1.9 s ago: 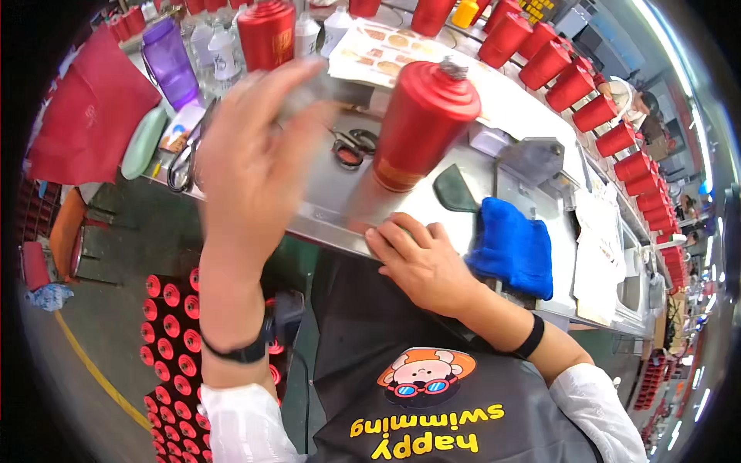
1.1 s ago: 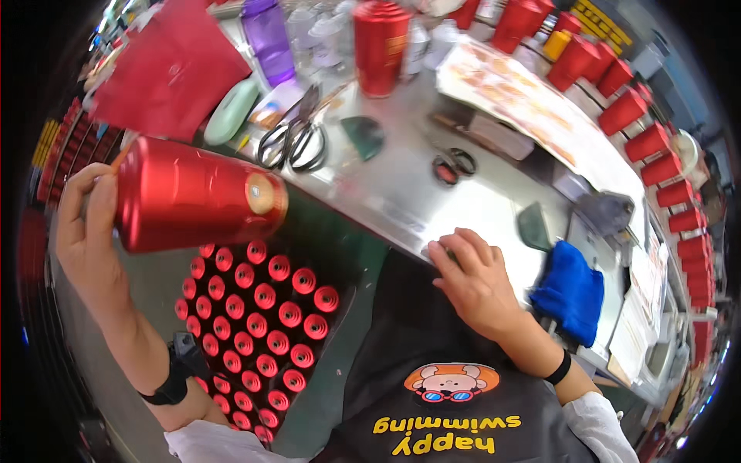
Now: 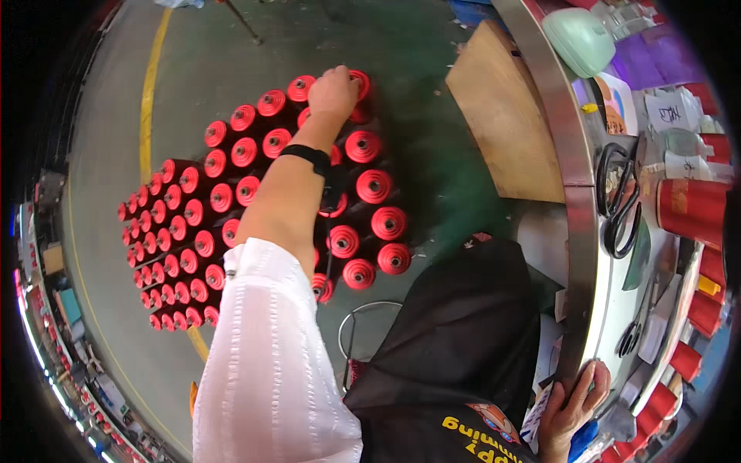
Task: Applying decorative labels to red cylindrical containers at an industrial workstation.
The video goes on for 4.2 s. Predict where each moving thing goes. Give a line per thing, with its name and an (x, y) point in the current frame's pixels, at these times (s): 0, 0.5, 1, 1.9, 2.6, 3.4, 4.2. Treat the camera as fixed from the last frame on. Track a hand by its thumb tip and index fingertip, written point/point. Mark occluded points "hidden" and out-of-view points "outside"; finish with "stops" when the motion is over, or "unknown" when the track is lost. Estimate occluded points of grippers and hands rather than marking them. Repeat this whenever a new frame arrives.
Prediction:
red bottle with gold labels: (357, 90) (353, 109) (355, 110) hidden hidden hidden hidden
red bottle with gold labels: (692, 211) (692, 211) (692, 211) (697, 206) (668, 298) (562, 366) (535, 375)
dark green scraper: hidden hidden hidden hidden (591, 397) (552, 456) (542, 452)
left hand: (357, 79)/(344, 78) (355, 104)/(340, 102) (353, 106)/(343, 102) unknown
right hand: (563, 385)/(590, 363) (556, 391)/(590, 372) (561, 396)/(592, 373) (546, 372)/(572, 345) (584, 402)/(617, 370) (538, 455)/(581, 441) (527, 456)/(562, 435)

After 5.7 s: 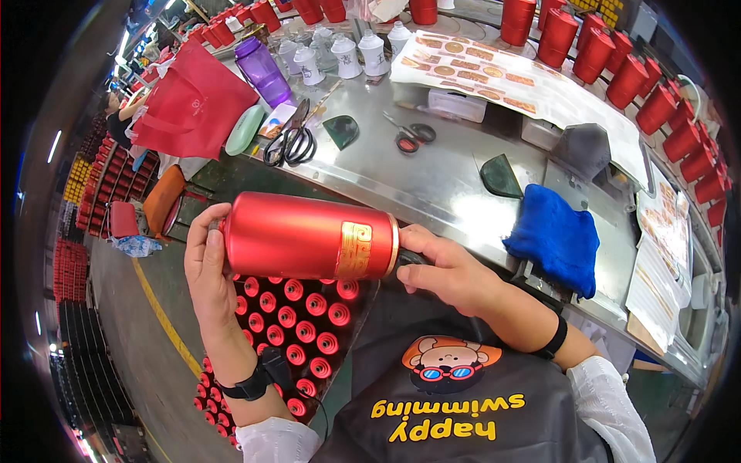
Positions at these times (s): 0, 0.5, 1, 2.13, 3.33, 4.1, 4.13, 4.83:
red bottle with gold labels: (310, 237) (312, 241) (313, 244) (316, 246) (330, 270) (399, 317) (400, 317) (405, 314)
dark green scraper: (410, 259) (410, 264) (410, 265) (410, 267) (437, 276) (431, 346) (431, 350) (431, 354)
small translucent gray pad: hidden hidden hidden hidden (291, 207) (395, 259) (396, 259) (403, 257)
left hand: (211, 222)/(222, 208) (209, 221)/(222, 211) (216, 220)/(230, 216) (221, 222)/(237, 217) (249, 224)/(271, 218) (361, 253)/(377, 259) (361, 253)/(378, 259) (373, 248)/(387, 258)
right hand: (400, 277)/(373, 236) (403, 283)/(373, 243) (402, 283)/(372, 246) (403, 283)/(375, 252) (437, 303)/(421, 278) (454, 359)/(444, 347) (455, 361)/(445, 350) (456, 369)/(441, 362)

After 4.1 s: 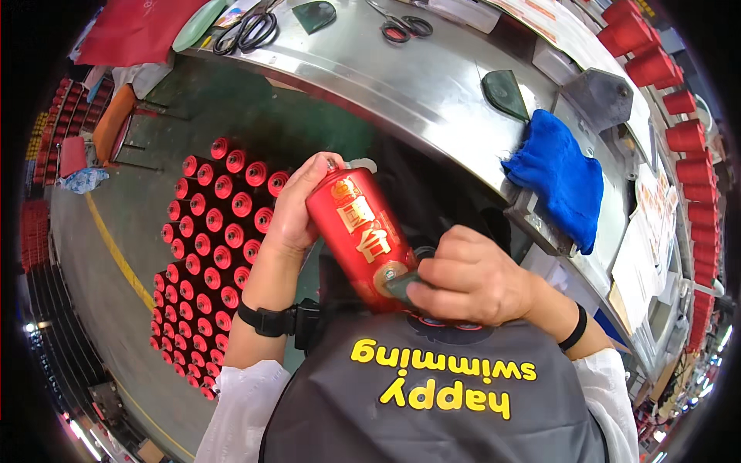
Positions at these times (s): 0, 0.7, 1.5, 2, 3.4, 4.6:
red bottle with gold labels: (362, 238) (370, 235) (368, 228) (355, 225) (343, 206) (352, 197)
dark green scraper: (402, 286) (402, 291) (454, 252) (449, 242) hidden hidden
left hand: (319, 155)/(340, 165) (336, 149)/(352, 163) (336, 144)/(348, 159) (309, 142)/(327, 154) (278, 127)/(294, 138) (279, 132)/(301, 133)
right hand: (431, 303)/(421, 288) (432, 312)/(415, 303) (449, 266)/(446, 248) (448, 252)/(446, 234) (402, 257)/(393, 198) (415, 237)/(395, 192)

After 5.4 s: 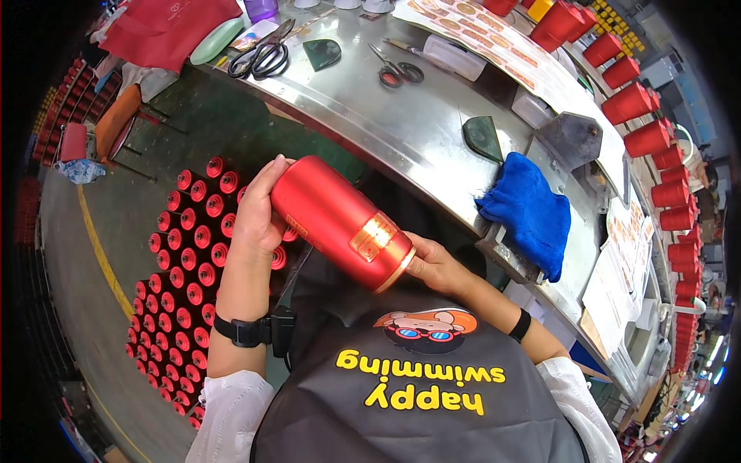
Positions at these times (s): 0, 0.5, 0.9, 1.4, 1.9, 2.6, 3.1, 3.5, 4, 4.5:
red bottle with gold labels: (342, 223) (338, 226) (337, 234) (336, 230) (341, 226) (343, 225) (339, 229) (337, 240) (336, 247) (344, 251)
left hand: (277, 158)/(296, 162) (278, 154)/(292, 164) (281, 157)/(296, 170) (280, 159)/(300, 160) (279, 165)/(299, 160) (279, 159)/(295, 167) (278, 159)/(294, 170) (285, 164)/(298, 175) (292, 171)/(303, 184) (304, 177)/(308, 198)
right hand: (399, 260)/(375, 235) (392, 268)/(371, 242) (390, 280)/(384, 225) (389, 275)/(383, 221) (396, 264)/(385, 218) (401, 261)/(379, 224) (393, 268)/(376, 228) (387, 283)/(372, 238) unknown

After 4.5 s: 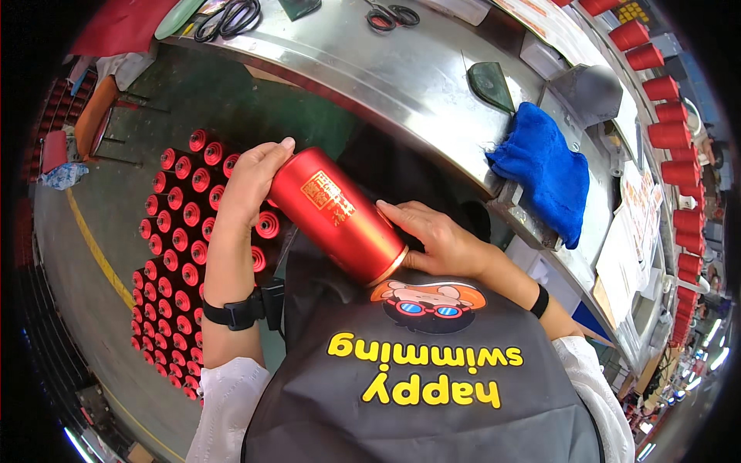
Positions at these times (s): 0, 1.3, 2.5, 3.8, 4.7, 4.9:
red bottle with gold labels: (338, 216) (304, 223) (189, 143) hidden hidden hidden
plain red bottle: hidden hidden hidden hidden (615, 42) (647, 66)
dark green fan-shaped scraper: (490, 84) (490, 84) (490, 84) (490, 84) (494, 93) (453, 53)
small translucent gray pad: hidden hidden hidden (412, 145) (474, 76) (439, 28)
left hand: (288, 138)/(294, 160) (239, 179)/(247, 180) (176, 133)/(173, 141) (414, 158)/(419, 154) (473, 119)/(489, 96) (440, 73)/(457, 52)
right hand: (395, 259)/(380, 203) (373, 247)/(341, 200) (338, 91)/(313, 87) (673, 124)/(674, 99) (634, 29)/(641, 38) (671, 56)/(676, 65)

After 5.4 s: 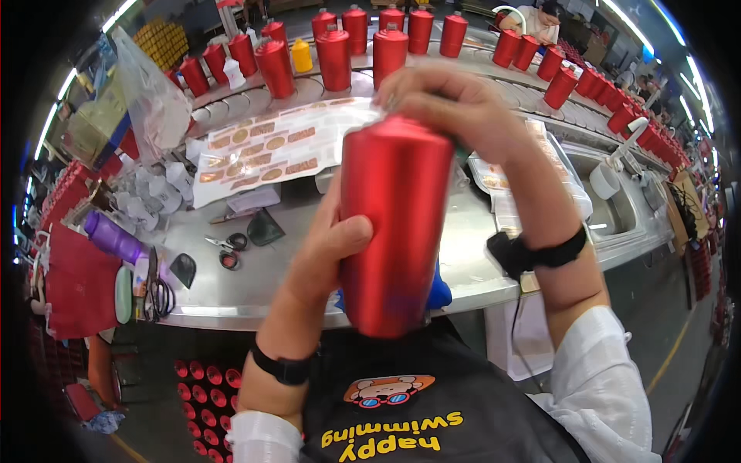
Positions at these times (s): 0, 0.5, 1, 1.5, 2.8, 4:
red bottle with gold labels: hidden hidden hidden hidden (175, 380) (184, 366)
plain red bottle: (391, 226) (386, 233) (387, 224) (387, 223) (385, 208) (385, 208)
left hand: (362, 218)/(378, 165) (375, 203)/(383, 199) (387, 300)/(360, 235) (364, 276)/(351, 228) (290, 418)/(290, 417) (188, 368)/(183, 369)
right hand: (406, 101)/(402, 110) (411, 186)/(400, 181) (425, 242)/(419, 209) (422, 253)/(415, 222) (365, 341)/(338, 300) (273, 324)/(242, 302)

